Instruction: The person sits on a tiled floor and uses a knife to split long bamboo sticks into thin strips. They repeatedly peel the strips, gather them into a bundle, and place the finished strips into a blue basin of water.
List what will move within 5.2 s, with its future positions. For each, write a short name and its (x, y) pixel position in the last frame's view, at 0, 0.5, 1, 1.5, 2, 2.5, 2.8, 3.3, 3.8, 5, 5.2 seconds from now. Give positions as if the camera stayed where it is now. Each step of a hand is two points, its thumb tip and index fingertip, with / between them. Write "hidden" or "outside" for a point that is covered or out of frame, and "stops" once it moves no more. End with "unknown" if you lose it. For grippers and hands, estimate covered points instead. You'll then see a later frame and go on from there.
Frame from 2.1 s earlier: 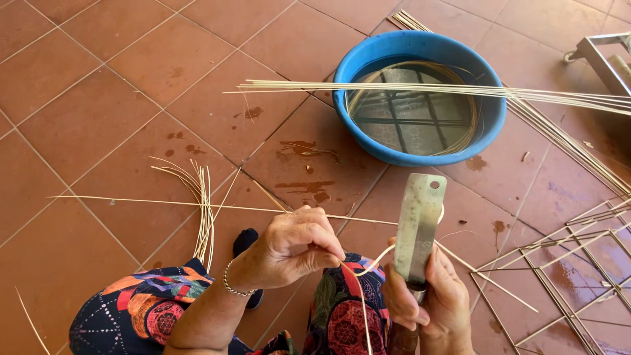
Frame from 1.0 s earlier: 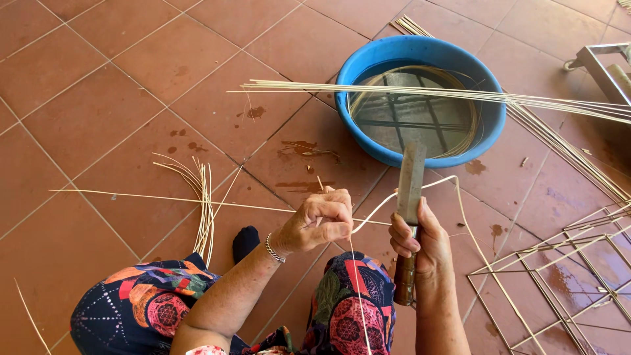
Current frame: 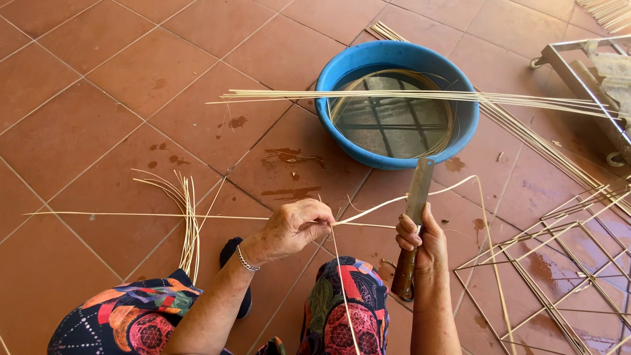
broad knife with wooden handle: (413, 223) (407, 224) (410, 226) (412, 229) (431, 237) (381, 234) (384, 230) (358, 242) (326, 260) (301, 219) (307, 216)
thin split bamboo strip: (477, 177) (477, 189) (481, 189) (479, 181) (503, 189) (446, 192) (444, 192) (327, 206) (164, 251) (120, 274) (120, 274)
thin split bamboo strip: (347, 306) (349, 302) (342, 301) (343, 300) (305, 311) (429, 319) (436, 320) (375, 206) (207, 194) (196, 289) (196, 289)
left hand: (330, 230)/(329, 222) (339, 230)/(337, 217) (337, 229)/(339, 218) (337, 221)/(331, 219) (289, 196)/(299, 202) (321, 239)/(323, 238) (323, 229)/(324, 220) (264, 183)/(259, 192) outside (158, 279)/(154, 288) (250, 234)/(243, 232)
right hand: (430, 203)/(408, 198) (423, 206)/(406, 204) (427, 208)/(409, 205) (430, 212)/(415, 211) (449, 220)/(432, 215) (396, 222)/(376, 216) (400, 220)/(378, 216) (367, 242)/(354, 243) (333, 269)/(330, 268) (301, 222)/(307, 216) (299, 218)/(306, 214)

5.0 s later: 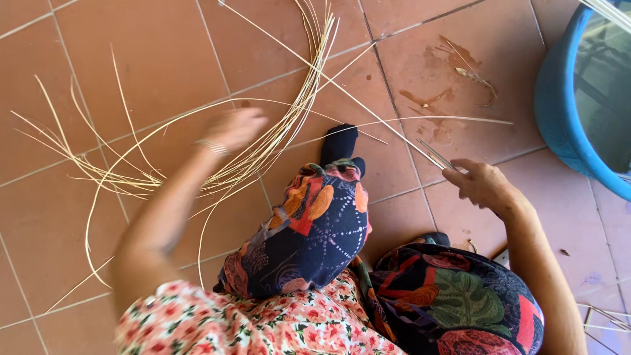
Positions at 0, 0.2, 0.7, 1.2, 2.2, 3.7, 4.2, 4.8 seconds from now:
broad knife with wooden handle: (446, 166) (456, 168) (476, 185) (477, 179) (485, 189) (480, 202) (473, 197) (497, 209)
thin split bamboo strip: (237, 100) (237, 100) (237, 100) (190, 96) (196, 160) (247, 135) (247, 135) hidden
thin split bamboo strip: (286, 148) (286, 148) (307, 132) (212, 121) (207, 174) (252, 140) (252, 140) hidden
long bamboo stick: (350, 97) (350, 97) (350, 97) (350, 97) (350, 97) (350, 97) (344, 61) (384, 83)
left hand: (262, 121)/(254, 124) (368, 128)/(361, 120) (352, 109)/(359, 107) (260, 109)/(266, 100) (197, 157)/(197, 150) (363, 97)/(382, 84) (386, 107)/(387, 108) (421, 118)/(416, 116)
right hand: (446, 173)/(452, 166) (448, 168)/(453, 162) (464, 173)/(463, 168) (468, 171)/(466, 166) (473, 174)/(472, 169) (478, 180)/(467, 178) (487, 193)/(462, 185) (516, 210)/(492, 190)

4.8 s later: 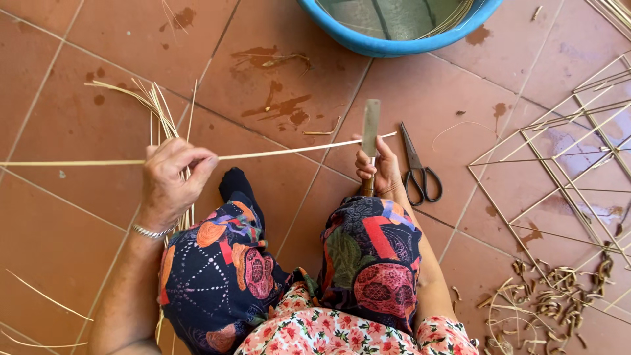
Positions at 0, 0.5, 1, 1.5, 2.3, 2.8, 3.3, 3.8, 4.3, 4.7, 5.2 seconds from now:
broad knife with wooden handle: (370, 146) (401, 151) (394, 174) (415, 183) (420, 217) (420, 223) (420, 222) (418, 224) (425, 223) stops
long bamboo stick: (168, 161) (202, 202) (180, 244) (158, 240) (251, 234) (278, 218) (274, 214) (280, 209) (295, 242) (301, 256) (303, 238)
left hand: (214, 159)/(208, 161) (198, 165)/(194, 146) (342, 148)/(344, 140) (337, 152)/(336, 150) (389, 189)/(383, 187) (391, 201)/(387, 196) (390, 201)/(385, 197) (391, 200)/(386, 198) (400, 203)/(389, 203) (405, 207)/(393, 203) (404, 210)/(391, 207)
right hand: (380, 135)/(355, 136) (414, 138)/(388, 126) (412, 162)/(386, 141) (429, 178)/(403, 150) (444, 219)/(399, 181) (446, 225)/(401, 192) (447, 222)/(398, 194) (445, 223)/(400, 194) (448, 225)/(402, 200) (449, 223)/(405, 199) (447, 222)/(406, 204)

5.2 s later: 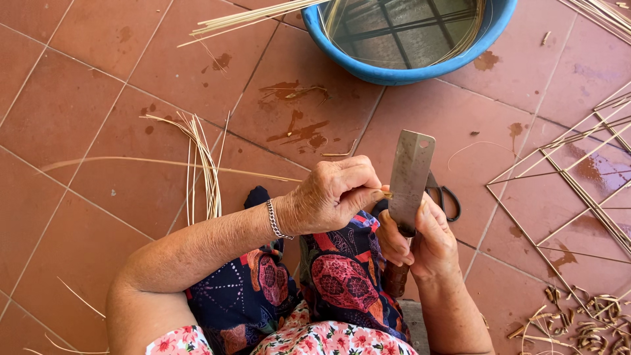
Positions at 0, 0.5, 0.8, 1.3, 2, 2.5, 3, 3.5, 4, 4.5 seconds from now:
left hand: (383, 194)/(370, 192) (367, 193)/(362, 190) (369, 191)/(361, 188) (365, 181)/(365, 178) (366, 192)/(367, 194) (367, 195)/(368, 198) stops
right hand: (427, 204)/(388, 190) (430, 205)/(378, 183) (425, 202)/(379, 188) (436, 193)/(387, 175) (427, 209)/(382, 184) (428, 212)/(385, 189) stops

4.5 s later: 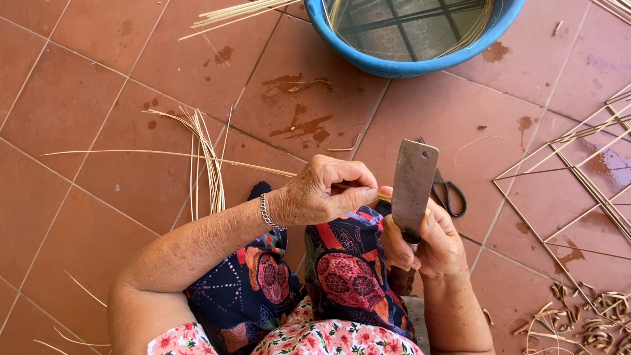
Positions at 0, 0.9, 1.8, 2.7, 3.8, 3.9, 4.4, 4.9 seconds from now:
broad knife with wooden handle: (410, 212) (409, 208) (418, 202) (421, 210) (419, 201) (418, 200) (416, 195) (444, 186)
long bamboo stick: (219, 160) (225, 163) (233, 166) (232, 169) (232, 171) (232, 175) (232, 165) (224, 172)
left hand: (371, 195)/(371, 198) (380, 199)/(371, 197) (375, 196)/(367, 194) (384, 201)/(384, 200) (379, 198)/(375, 197) (380, 198)/(374, 195) (385, 201)/(374, 196) (369, 176)/(365, 175)
right hand: (432, 213)/(388, 188) (430, 210)/(388, 194) (442, 206)/(386, 190) (441, 219)/(393, 193) (437, 208)/(389, 188) (436, 209)/(391, 190) (435, 200)/(393, 195) (467, 186)/(414, 160)

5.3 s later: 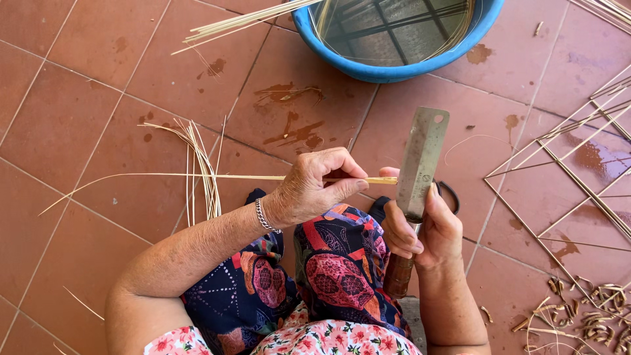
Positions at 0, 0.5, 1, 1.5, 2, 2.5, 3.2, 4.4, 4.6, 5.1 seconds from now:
broad knife with wooden handle: (414, 195) (399, 194) (395, 197) (393, 195) (396, 195) (391, 193) (393, 193) (375, 183) (376, 179) (388, 170)
long bamboo stick: (219, 177) (219, 182) (223, 177) (223, 187) (221, 186) (216, 194) (216, 190) (212, 178) (211, 183) (210, 174)
left hand: (362, 185)/(358, 180) (366, 185)/(363, 184) (367, 189)/(355, 188) (371, 186)/(357, 185) (365, 183)/(356, 183) (366, 185)/(353, 185) (368, 186)/(359, 191) (365, 168)/(364, 165) (354, 159)/(351, 157) (350, 151)/(347, 133)
right hand: (438, 186)/(387, 170) (420, 194)/(376, 171) (417, 191)/(373, 184) (413, 191)/(376, 184) (416, 189)/(371, 179) (411, 192)/(373, 184) (414, 191)/(372, 175) (388, 170)/(370, 179) (387, 163)/(368, 169) (403, 152)/(381, 155)

